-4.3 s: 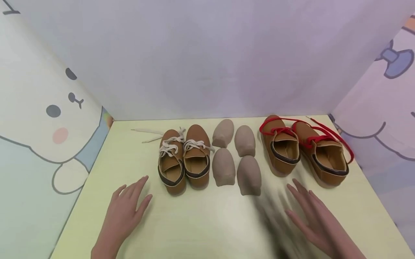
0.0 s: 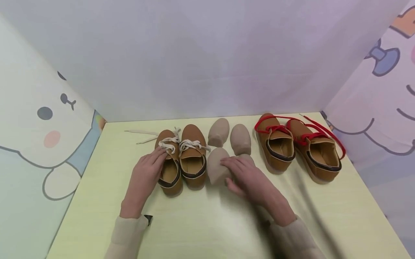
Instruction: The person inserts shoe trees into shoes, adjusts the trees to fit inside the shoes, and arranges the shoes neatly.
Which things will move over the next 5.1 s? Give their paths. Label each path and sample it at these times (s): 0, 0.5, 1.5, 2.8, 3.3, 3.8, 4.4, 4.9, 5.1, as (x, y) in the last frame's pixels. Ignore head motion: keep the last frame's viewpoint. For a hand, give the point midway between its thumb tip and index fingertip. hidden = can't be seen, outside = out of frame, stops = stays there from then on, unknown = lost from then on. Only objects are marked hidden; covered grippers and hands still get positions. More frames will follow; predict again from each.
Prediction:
beige shoe tree: (218, 166) (211, 167) (185, 176) (168, 184) (166, 183) (165, 183) (163, 181) (164, 175) (164, 174)
right hand: (224, 172) (218, 174) (190, 182) (170, 190) (165, 187) (161, 185) (158, 180) (161, 170) (161, 169)

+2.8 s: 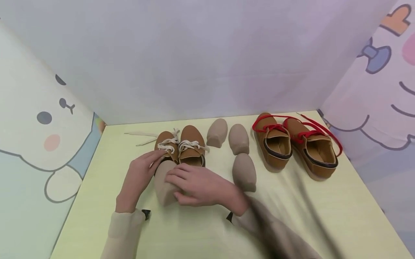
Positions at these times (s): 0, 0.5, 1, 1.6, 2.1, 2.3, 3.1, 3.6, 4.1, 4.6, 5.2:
beige shoe tree: (167, 182) (165, 181) (164, 182) (162, 180) (163, 174) (163, 173) (166, 171) (167, 170) (167, 168) stops
left hand: (163, 157) (163, 158) (163, 159) (161, 158) (160, 158) (160, 158) (161, 170) (162, 170) (162, 168) (163, 165) (163, 163)
right hand: (170, 189) (165, 186) (161, 184) (158, 179) (160, 170) (160, 169) (172, 182) (174, 188) (175, 191) stops

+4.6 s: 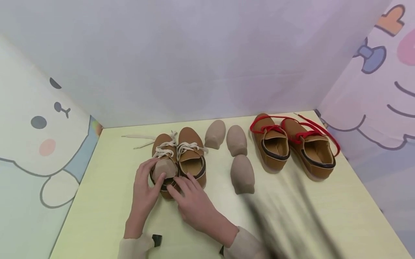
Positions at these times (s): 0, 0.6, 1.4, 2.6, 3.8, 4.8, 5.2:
left hand: (160, 168) (161, 166) (161, 164) (161, 163) (163, 162) (172, 158) (187, 159)
right hand: (172, 195) (170, 196) (170, 197) (170, 196) (170, 196) (185, 189) (198, 182)

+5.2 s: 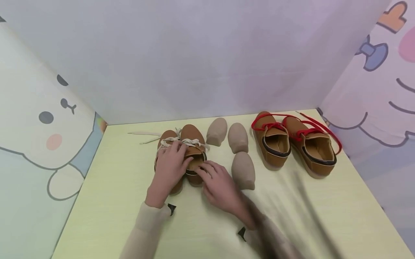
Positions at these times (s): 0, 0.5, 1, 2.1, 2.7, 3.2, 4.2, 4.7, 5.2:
beige shoe tree: (243, 170) (243, 170) (243, 170) (242, 169) (231, 164) (218, 164) (198, 167) stops
left hand: (188, 155) (193, 153) (192, 152) (188, 148) (187, 145) (187, 146) (192, 144) stops
right hand: (199, 177) (223, 175) (237, 173) (237, 180) (228, 178) (214, 180) (193, 178) (187, 175) (194, 167)

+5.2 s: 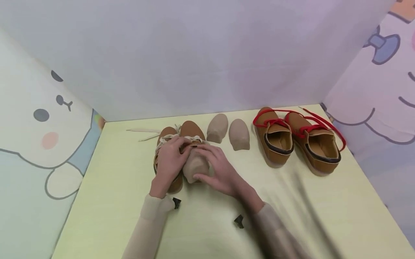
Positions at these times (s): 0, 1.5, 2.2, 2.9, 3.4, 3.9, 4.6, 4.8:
beige shoe tree: (196, 165) (194, 158) (194, 157) (194, 154) (193, 154) (193, 154) hidden hidden
right hand: (194, 166) (192, 153) (192, 154) (192, 153) (193, 154) (194, 148) stops

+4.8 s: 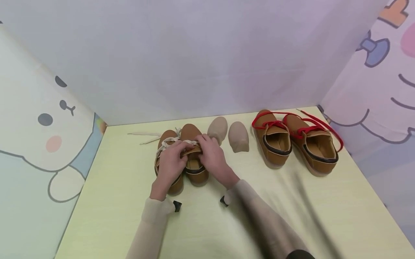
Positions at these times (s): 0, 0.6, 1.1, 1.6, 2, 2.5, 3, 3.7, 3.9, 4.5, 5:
beige shoe tree: (239, 137) (239, 137) (239, 137) (239, 137) (239, 137) (239, 137) (239, 137) (238, 136) (237, 135) (236, 131) (253, 135)
left hand: (188, 153) (189, 153) (189, 152) (189, 152) (189, 152) (189, 152) (189, 152) (189, 152) (189, 153) (195, 151) (216, 149)
right hand: (196, 148) (198, 149) (198, 149) (199, 149) (201, 147) (216, 139) (231, 137) (236, 140) (235, 139) (235, 136) (252, 142)

